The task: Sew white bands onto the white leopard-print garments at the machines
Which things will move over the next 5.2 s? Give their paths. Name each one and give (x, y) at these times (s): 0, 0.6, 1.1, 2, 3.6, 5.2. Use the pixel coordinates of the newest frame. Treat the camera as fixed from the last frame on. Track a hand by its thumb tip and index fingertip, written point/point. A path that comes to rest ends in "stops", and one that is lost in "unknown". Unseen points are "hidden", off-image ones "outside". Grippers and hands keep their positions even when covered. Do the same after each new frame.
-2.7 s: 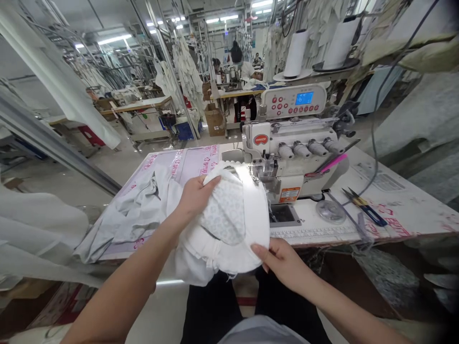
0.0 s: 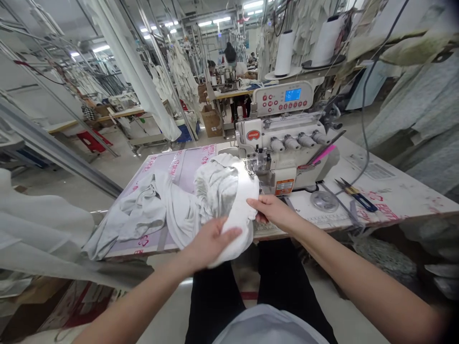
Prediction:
white leopard-print garment with waistband: (194, 205) (204, 238) (197, 223) (202, 189) (197, 198) (202, 237)
left hand: (245, 240)/(244, 247) outside (218, 209)/(214, 204) (208, 149)/(204, 148) unknown
right hand: (247, 205)/(257, 218) (246, 274)/(251, 292) (250, 274)/(262, 296) (246, 196)/(250, 209) (244, 202)/(253, 221) (254, 302)/(267, 334)

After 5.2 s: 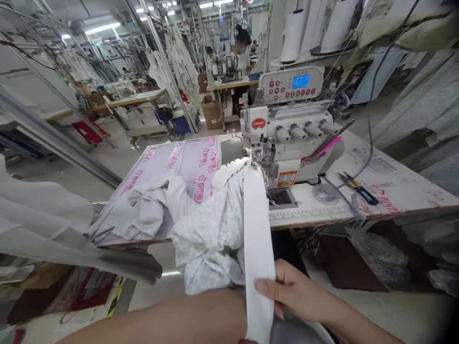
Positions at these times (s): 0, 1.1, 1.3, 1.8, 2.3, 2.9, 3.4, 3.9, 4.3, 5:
white leopard-print garment with waistband: (204, 225) (193, 209) (194, 204) (199, 189) (192, 181) (205, 214) (198, 206) (196, 195) (194, 180) (184, 181)
left hand: outside (232, 210)/(232, 202) (217, 188)/(217, 187) (204, 162)/(205, 168) (230, 169)/(228, 166) (258, 337)/(263, 327) (235, 206)/(228, 205) (216, 168)/(205, 178) (214, 142)/(208, 153) (229, 177)/(242, 172)
right hand: (257, 286)/(268, 316) (245, 266)/(260, 278) (246, 271)/(263, 281) (251, 228)/(265, 246) (251, 192)/(263, 208) (249, 272)/(258, 296) (252, 272)/(266, 296) (254, 230)/(262, 250) (252, 191)/(260, 211) (339, 188)/(335, 183)

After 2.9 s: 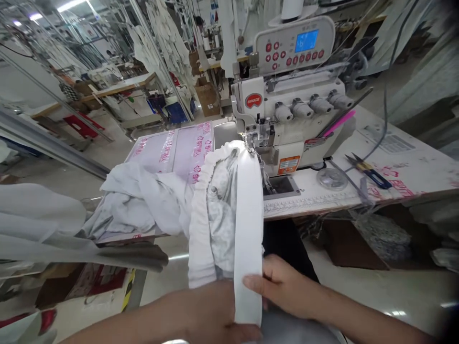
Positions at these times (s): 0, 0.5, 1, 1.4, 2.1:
white leopard-print garment with waistband: (197, 210) (190, 202) (185, 191) (181, 174) (171, 175)
left hand: (257, 340)/(263, 325) (230, 199)/(224, 197) (206, 158)/(194, 171) (203, 128)/(197, 142) (222, 167)/(237, 160)
right hand: (246, 271)/(257, 294) (250, 271)/(265, 292) (251, 225)/(261, 245) (247, 183)/(258, 203) (347, 172)/(342, 167)

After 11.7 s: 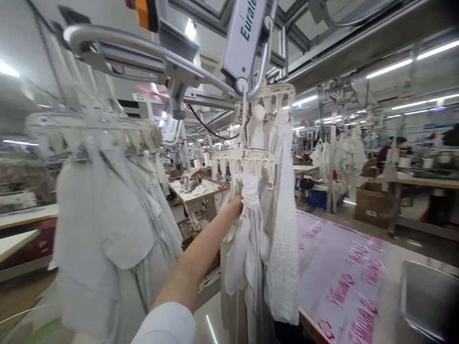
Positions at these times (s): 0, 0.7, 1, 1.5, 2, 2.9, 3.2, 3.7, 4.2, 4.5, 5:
white leopard-print garment with waistband: hidden (297, 285) (347, 319) outside (379, 303) (337, 265) (354, 268) (380, 282) (384, 280) (388, 274) (377, 273)

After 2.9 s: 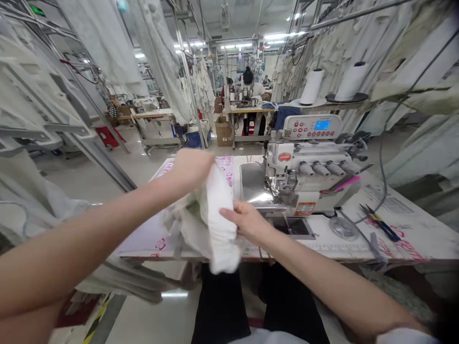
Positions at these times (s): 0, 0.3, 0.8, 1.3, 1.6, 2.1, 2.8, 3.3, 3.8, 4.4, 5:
white leopard-print garment with waistband: (204, 215) (219, 203) (233, 201) (235, 197) (236, 192) (231, 196) (236, 205) (232, 239) (227, 228) (235, 217) (231, 210)
left hand: (210, 169)/(211, 174) (267, 185)/(266, 189) (267, 186)/(268, 182) (267, 176)/(274, 172) (267, 176)/(271, 170) (230, 189)/(233, 189) (275, 255)/(270, 264) outside (256, 233)/(243, 218) (245, 198)/(237, 210) (268, 208)/(267, 209)
right hand: (223, 211)/(231, 220) (270, 231)/(273, 243) (284, 236)/(285, 250) (281, 221)/(281, 233) (281, 217)/(279, 229) (281, 222)/(281, 235) (279, 216)/(281, 226) (277, 322)/(278, 340) (278, 311)/(288, 335) (281, 263)/(290, 281) (278, 215)/(281, 225)

